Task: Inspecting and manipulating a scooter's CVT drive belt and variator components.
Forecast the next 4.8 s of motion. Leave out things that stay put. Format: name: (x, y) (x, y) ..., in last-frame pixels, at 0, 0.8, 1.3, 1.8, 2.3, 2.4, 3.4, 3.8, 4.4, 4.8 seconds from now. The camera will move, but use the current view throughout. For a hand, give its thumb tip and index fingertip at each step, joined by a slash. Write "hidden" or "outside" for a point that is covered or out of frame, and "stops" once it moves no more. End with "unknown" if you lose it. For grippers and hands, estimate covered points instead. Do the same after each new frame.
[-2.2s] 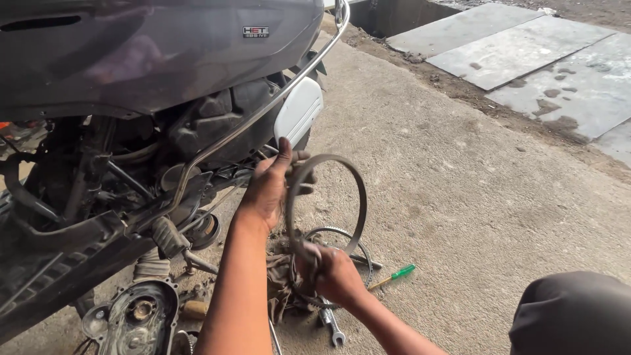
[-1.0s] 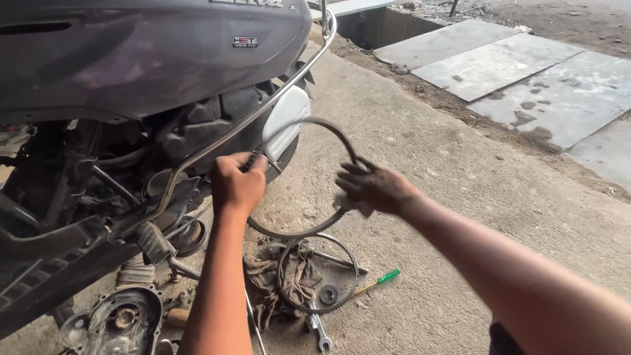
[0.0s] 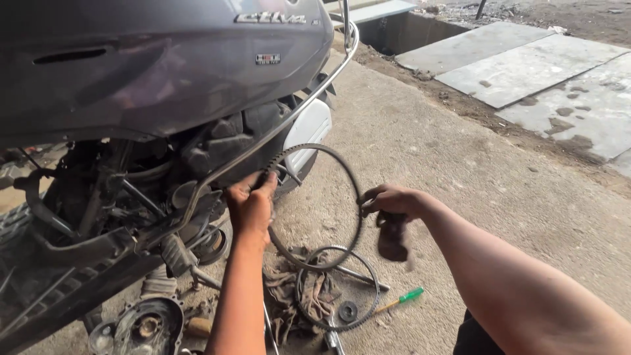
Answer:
dusty grey toothed drive belt: (313, 207) (333, 227) (315, 218) (328, 229) (316, 200) (314, 202) (320, 212) (322, 213) (305, 216) (311, 229)
small brownish wiping cloth: (392, 238) (364, 245) (373, 230) (381, 226) (380, 227) (380, 227) (363, 237) (358, 246) (360, 247) (366, 246)
left hand: (272, 173)/(275, 173) (337, 228)/(339, 226) (278, 226)/(278, 227) (297, 223)/(295, 223) (274, 210)/(266, 210) (268, 211)/(262, 210) (301, 204)/(301, 203) (312, 204)/(296, 195) (287, 192)/(282, 202) (326, 205)/(292, 205)
right hand: (363, 211)/(356, 204) (330, 213)/(331, 210) (356, 194)/(352, 193) (353, 192)/(355, 198) (350, 187)/(354, 188) (349, 185)/(353, 186) (332, 205)/(334, 198) (327, 221)/(324, 212) (331, 219)/(329, 215) (319, 227)/(328, 224)

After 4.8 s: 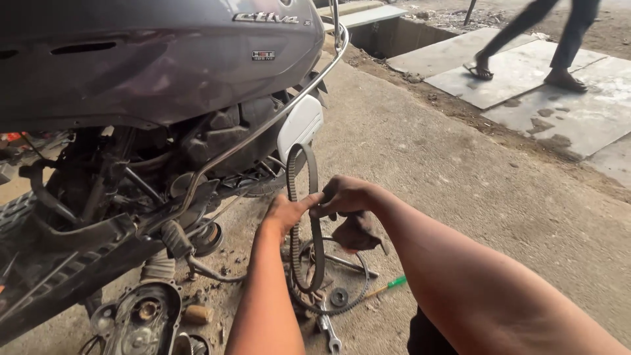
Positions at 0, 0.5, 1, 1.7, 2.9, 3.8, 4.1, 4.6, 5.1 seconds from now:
dusty grey toothed drive belt: (306, 218) (283, 202) (266, 195) (255, 228) (277, 237) (297, 209) (274, 194) (248, 189) (259, 190)
small brownish wiping cloth: (357, 233) (364, 230) (374, 211) (349, 226) (309, 269) (307, 240) (276, 221) (252, 215) (274, 234)
left hand: (320, 196)/(288, 198) (289, 183)/(282, 188) (280, 182)/(248, 178) (267, 219)/(251, 219) (276, 226)/(266, 227) (266, 252)/(250, 248) (275, 268)/(262, 263) (273, 267)/(258, 265) (270, 262)/(262, 257)
right hand: (314, 216)/(322, 214) (311, 213)/(331, 212) (328, 186)/(339, 188) (302, 206)/(319, 207) (279, 242)/(285, 233) (299, 199)/(301, 211) (275, 180)/(275, 188) (258, 178)/(257, 185) (255, 193)/(263, 207)

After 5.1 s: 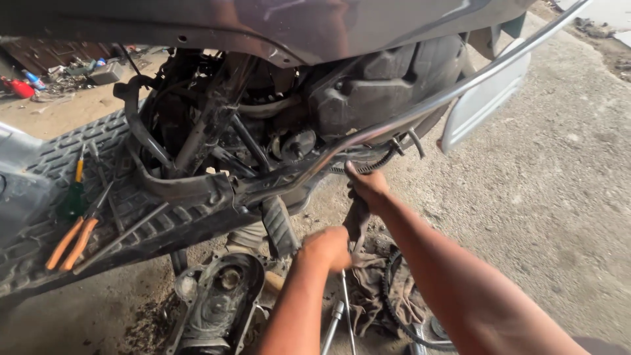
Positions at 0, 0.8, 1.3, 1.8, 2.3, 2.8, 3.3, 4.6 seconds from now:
dusty grey toothed drive belt: (350, 160) (347, 166) (344, 152) (332, 154) (340, 148) (339, 161) stops
small brownish wiping cloth: (356, 219) (355, 237) (358, 241) (357, 248) (358, 246) (353, 237) (355, 217) (349, 198)
left hand: (351, 260)/(340, 248) (353, 242)/(342, 230) (366, 250)/(343, 239) (370, 253)/(340, 240) (361, 250)/(345, 236) (344, 241)/(337, 230) (346, 214)/(340, 200) (341, 181)/(332, 174)
right hand: (345, 164)/(349, 181) (369, 168)/(356, 182) (362, 145)/(350, 150) (351, 144)/(348, 148) (340, 162)/(347, 154) (339, 205)/(337, 196) (369, 187)/(369, 187) (366, 260)/(360, 230)

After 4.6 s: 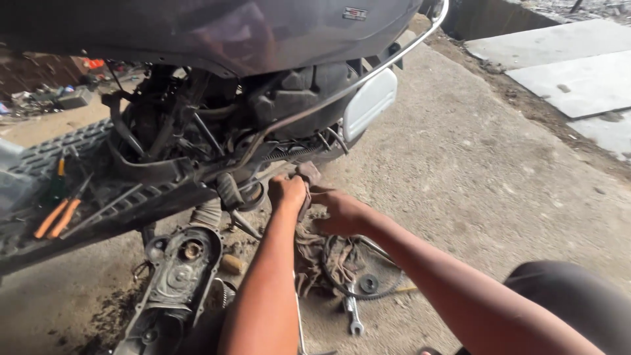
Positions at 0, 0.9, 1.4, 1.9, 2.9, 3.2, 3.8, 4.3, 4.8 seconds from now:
dusty grey toothed drive belt: (291, 153) (291, 153) (291, 153) (291, 153) (307, 151) (305, 159) (298, 156) (328, 183) (317, 201)
small brownish wiping cloth: (307, 183) (309, 197) (307, 193) (322, 187) (279, 210) (275, 208) (271, 204) (265, 219) (304, 216)
left hand: (301, 174)/(294, 170) (313, 187)/(314, 183) (290, 168)/(296, 177) (331, 175)/(318, 181) (289, 210)/(288, 210) (287, 202)/(286, 214) (280, 207)/(283, 202) (276, 206)/(270, 199) (312, 205)/(308, 198)
right hand: (319, 225)/(314, 204) (307, 221)/(309, 216) (305, 183)/(299, 185) (340, 173)/(327, 179) (284, 174)/(286, 164) (284, 179)/(287, 170) (285, 142)/(282, 139) (320, 162)/(317, 166) (341, 183)/(334, 197)

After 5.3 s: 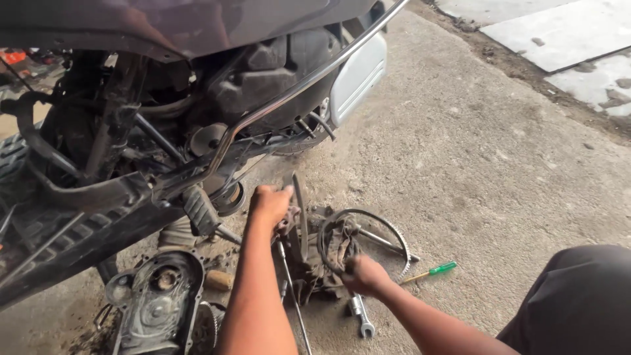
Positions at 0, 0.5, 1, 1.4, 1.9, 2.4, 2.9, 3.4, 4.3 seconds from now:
dusty grey toothed drive belt: (299, 217) (312, 202) (343, 222) (321, 187) (335, 193) (298, 196) (322, 204) stops
black toothed drive belt: (363, 247) (375, 214) (344, 226) (458, 180) (400, 215) (370, 188) (343, 211) stops
small brownish wiping cloth: (286, 219) (264, 214) (294, 241) (245, 219) (293, 206) (310, 201) (323, 207) (319, 210) (319, 214)
left hand: (294, 193)/(284, 195) (277, 180)/(268, 185) (309, 196)/(330, 196) (276, 203)/(270, 202) (300, 181)/(290, 189) (309, 166)/(316, 177) (324, 183)/(327, 188) stops
right hand: (345, 270)/(350, 278) (371, 187)/(371, 185) (366, 201)/(341, 190) (384, 189)/(382, 190) (394, 178)/(393, 188) (374, 170)/(369, 171) (342, 185)/(337, 184) (347, 182)/(338, 175) (346, 186)/(337, 178)

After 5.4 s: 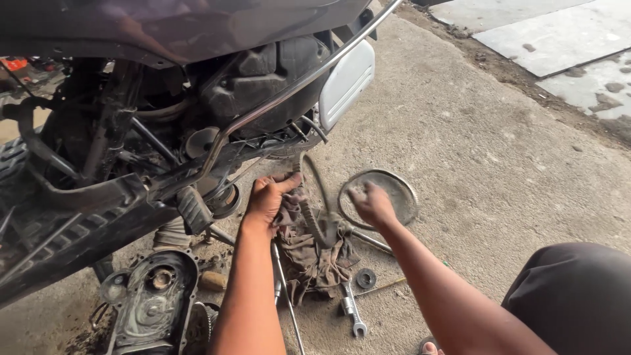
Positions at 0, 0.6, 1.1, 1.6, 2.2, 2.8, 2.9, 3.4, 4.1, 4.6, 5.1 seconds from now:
dusty grey toothed drive belt: (315, 200) (326, 215) (316, 208) (305, 188) (305, 200) (295, 198) (298, 199) (277, 158) (242, 143) (261, 143) (261, 143)
small brownish wiping cloth: (291, 207) (292, 238) (291, 228) (262, 213) (266, 212) (258, 216) (251, 217) hidden hidden hidden (273, 193)
left hand: (298, 175)/(296, 182) (312, 212)/(307, 215) (298, 208)/(281, 199) (270, 209)/(264, 209) (291, 199)/(285, 189) (287, 203)/(281, 187) (275, 198)/(266, 186) (251, 194)/(254, 205) (273, 204)/(275, 215) (266, 209)/(265, 218) (266, 185)/(269, 182)
right hand: (347, 191)/(362, 184) (340, 207)/(313, 192) (336, 188)/(332, 180) (360, 184)/(353, 178) (313, 196)/(325, 219) (295, 196)/(311, 214) (297, 194)/(311, 212) (291, 145)/(292, 164) (264, 143)/(258, 148) (286, 207)/(296, 229) (298, 190)/(275, 210)

